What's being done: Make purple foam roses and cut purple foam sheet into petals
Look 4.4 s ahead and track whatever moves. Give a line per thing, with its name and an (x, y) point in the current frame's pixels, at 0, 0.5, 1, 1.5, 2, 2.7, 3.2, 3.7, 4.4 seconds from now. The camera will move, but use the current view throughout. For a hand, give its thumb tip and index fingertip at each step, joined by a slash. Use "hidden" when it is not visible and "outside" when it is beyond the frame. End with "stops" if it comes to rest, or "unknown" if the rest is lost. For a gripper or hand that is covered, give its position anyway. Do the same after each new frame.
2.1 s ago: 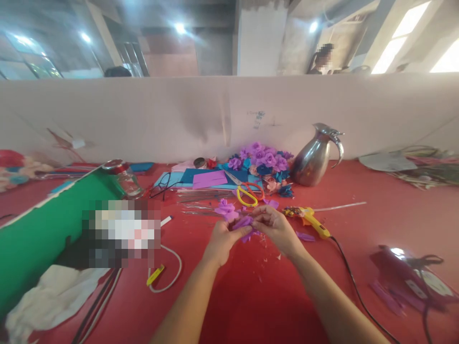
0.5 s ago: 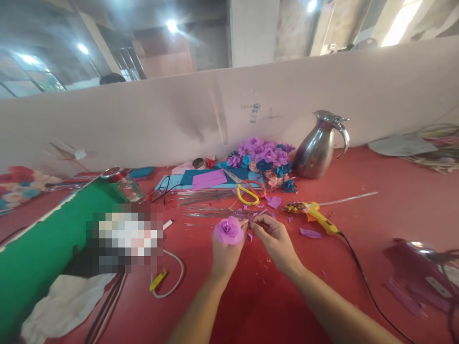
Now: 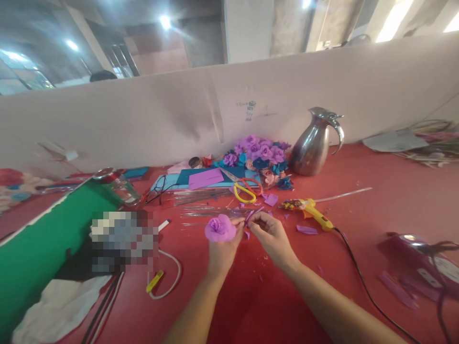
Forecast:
purple foam rose on wire stem: (220, 228) (219, 226) (205, 219) (210, 218) (206, 217) (208, 217) (213, 213) (185, 212) (209, 211)
purple foam petal: (250, 215) (249, 215) (244, 221) (244, 225) (240, 227) (238, 225) (244, 222) (242, 224) (240, 223)
purple foam petal: hidden hidden hidden hidden hidden (236, 228) (240, 232) (225, 227) (225, 227)
left hand: (244, 225)/(245, 221) (244, 224)/(245, 220) (236, 218)/(237, 217) (244, 223)/(239, 223) (238, 219)/(237, 221) (237, 219)/(236, 205) (239, 220)/(236, 207) (212, 213)/(206, 204) (240, 222)/(236, 222)
right hand: (249, 223)/(249, 226) (248, 223)/(247, 224) (247, 221)/(244, 217) (242, 228)/(250, 234) (248, 223)/(246, 227) (243, 227)/(243, 223) (246, 221)/(245, 226) (248, 226)/(246, 229) (253, 229)/(251, 222)

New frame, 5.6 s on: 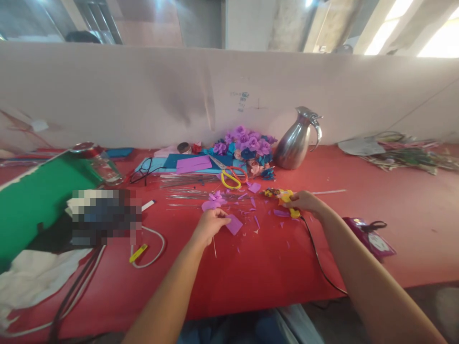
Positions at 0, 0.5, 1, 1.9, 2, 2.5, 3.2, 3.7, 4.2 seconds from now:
purple foam rose on wire stem: (216, 199) (216, 200) (219, 200) (221, 201) (221, 201) (222, 200) (219, 199) (216, 202) (219, 187)
purple foam petal: (234, 225) (233, 226) (234, 226) (234, 225) (234, 225) (234, 226) (237, 226) (236, 217) (244, 184)
yellow hot glue gun: (286, 198) (286, 192) (279, 207) (261, 222) (261, 222) (264, 219) (278, 197) (285, 195) (285, 195)
left hand: (234, 220)/(228, 219) (231, 221)/(229, 219) (229, 225)/(229, 221) (232, 227)/(229, 222) (231, 227)/(229, 222) (231, 227)/(230, 222) (234, 226)/(231, 220) (231, 215)/(231, 211) (214, 197)/(218, 194)
right hand: (283, 205)/(291, 209) (282, 199)/(287, 205) (274, 219)/(275, 224) (260, 230)/(264, 236) (260, 231)/(264, 237) (262, 227)/(270, 235) (273, 198)/(278, 210) (242, 211)/(239, 203) (244, 180)/(240, 182)

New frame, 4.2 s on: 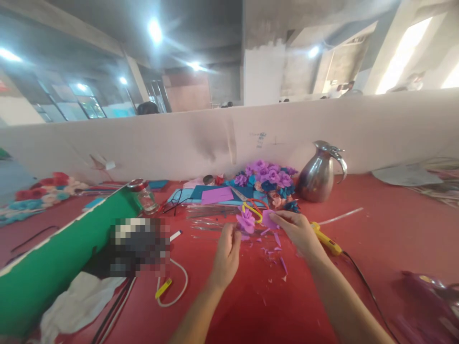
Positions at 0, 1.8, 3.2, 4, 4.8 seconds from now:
purple foam rose on wire stem: (245, 221) (243, 231) (251, 227) stops
purple foam petal: (270, 219) (269, 218) (264, 224) (265, 223) (261, 225)
left hand: (241, 231)/(245, 228) (249, 231)/(244, 232) (255, 237)/(250, 239) (256, 238)/(253, 227) (254, 240)/(249, 237)
right hand: (270, 215)/(265, 216) (276, 216)/(274, 217) (269, 220)/(265, 224) (268, 220)/(261, 222) (265, 234)/(260, 228)

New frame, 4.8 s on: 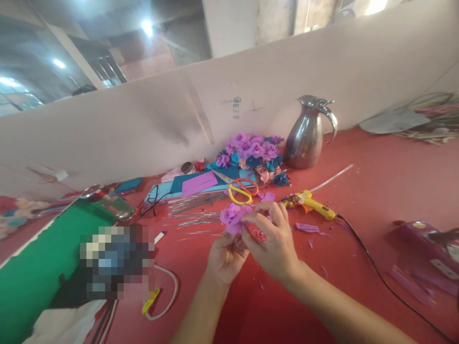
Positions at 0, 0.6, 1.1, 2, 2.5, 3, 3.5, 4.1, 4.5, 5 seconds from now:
purple foam rose on wire stem: (234, 218) (230, 219) (233, 224) (232, 223) (232, 210) (240, 213) (234, 210) (240, 211) stops
left hand: (240, 232)/(233, 229) (235, 229)/(231, 227) (238, 234)/(233, 217) (240, 233)/(232, 217) (234, 223)/(230, 222) (243, 227)/(238, 227) (234, 223)/(232, 223) (239, 224)/(237, 228) (239, 226)/(239, 229) (237, 228)/(238, 218)
right hand: (249, 225)/(242, 221) (238, 226)/(233, 226) (237, 229)/(232, 229) (239, 230)/(229, 232) (248, 221)/(248, 218) (253, 215)/(245, 214) (241, 226)/(237, 227) (241, 221)/(242, 222) (241, 221)/(239, 218) (241, 221)/(240, 218)

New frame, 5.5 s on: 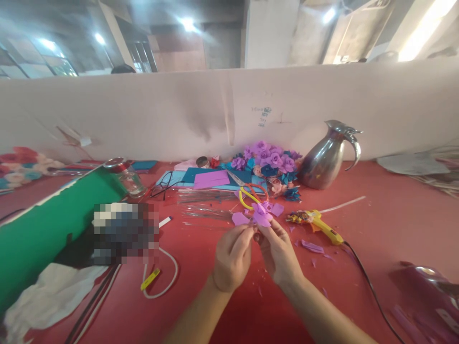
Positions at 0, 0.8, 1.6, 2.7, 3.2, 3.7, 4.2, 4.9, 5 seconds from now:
purple foam rose on wire stem: (261, 214) (245, 223) (244, 228) (246, 228) (242, 221) (244, 226) (250, 218) stops
left hand: (251, 238)/(254, 229) (249, 228)/(246, 228) (248, 229)/(243, 222) (248, 229)/(243, 220) (246, 229)/(241, 216) (249, 229)/(245, 219) (253, 229)/(251, 215) (252, 227)/(252, 225) (251, 226)/(250, 222)
right hand: (259, 222)/(257, 219) (266, 219)/(255, 230) (267, 223)/(257, 217) (268, 222)/(265, 212) (254, 233)/(250, 227) (251, 235)/(248, 236) (255, 227)/(254, 225) stops

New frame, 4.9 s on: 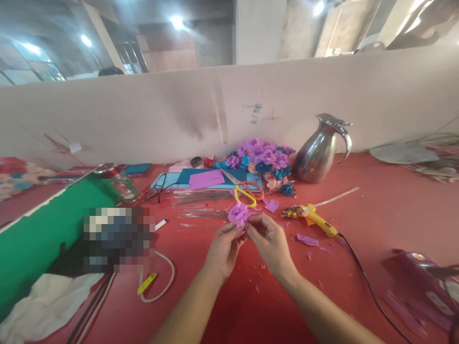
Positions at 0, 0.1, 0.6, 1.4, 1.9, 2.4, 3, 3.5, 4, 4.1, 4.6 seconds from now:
purple foam rose on wire stem: (240, 215) (240, 215) (236, 214) (235, 225) (239, 224) (235, 218) (231, 215) (239, 219) (240, 223) stops
left hand: (245, 225)/(245, 224) (245, 224)/(244, 221) (242, 221)/(242, 221) (232, 226)/(231, 224) (236, 227)/(235, 225) (238, 223)/(235, 223) (238, 221)/(235, 220) (245, 226)/(243, 223) (246, 231)/(240, 221) (245, 232)/(240, 223) (243, 233)/(236, 229)
right hand: (245, 225)/(246, 225) (245, 225)/(245, 224) (248, 220)/(246, 232) (248, 231)/(247, 237) (249, 228)/(245, 226) (247, 228)/(246, 227) (252, 222)/(251, 225) (248, 228)/(244, 224) (246, 232)/(248, 228) (246, 233)/(247, 227) (245, 235)/(242, 230)

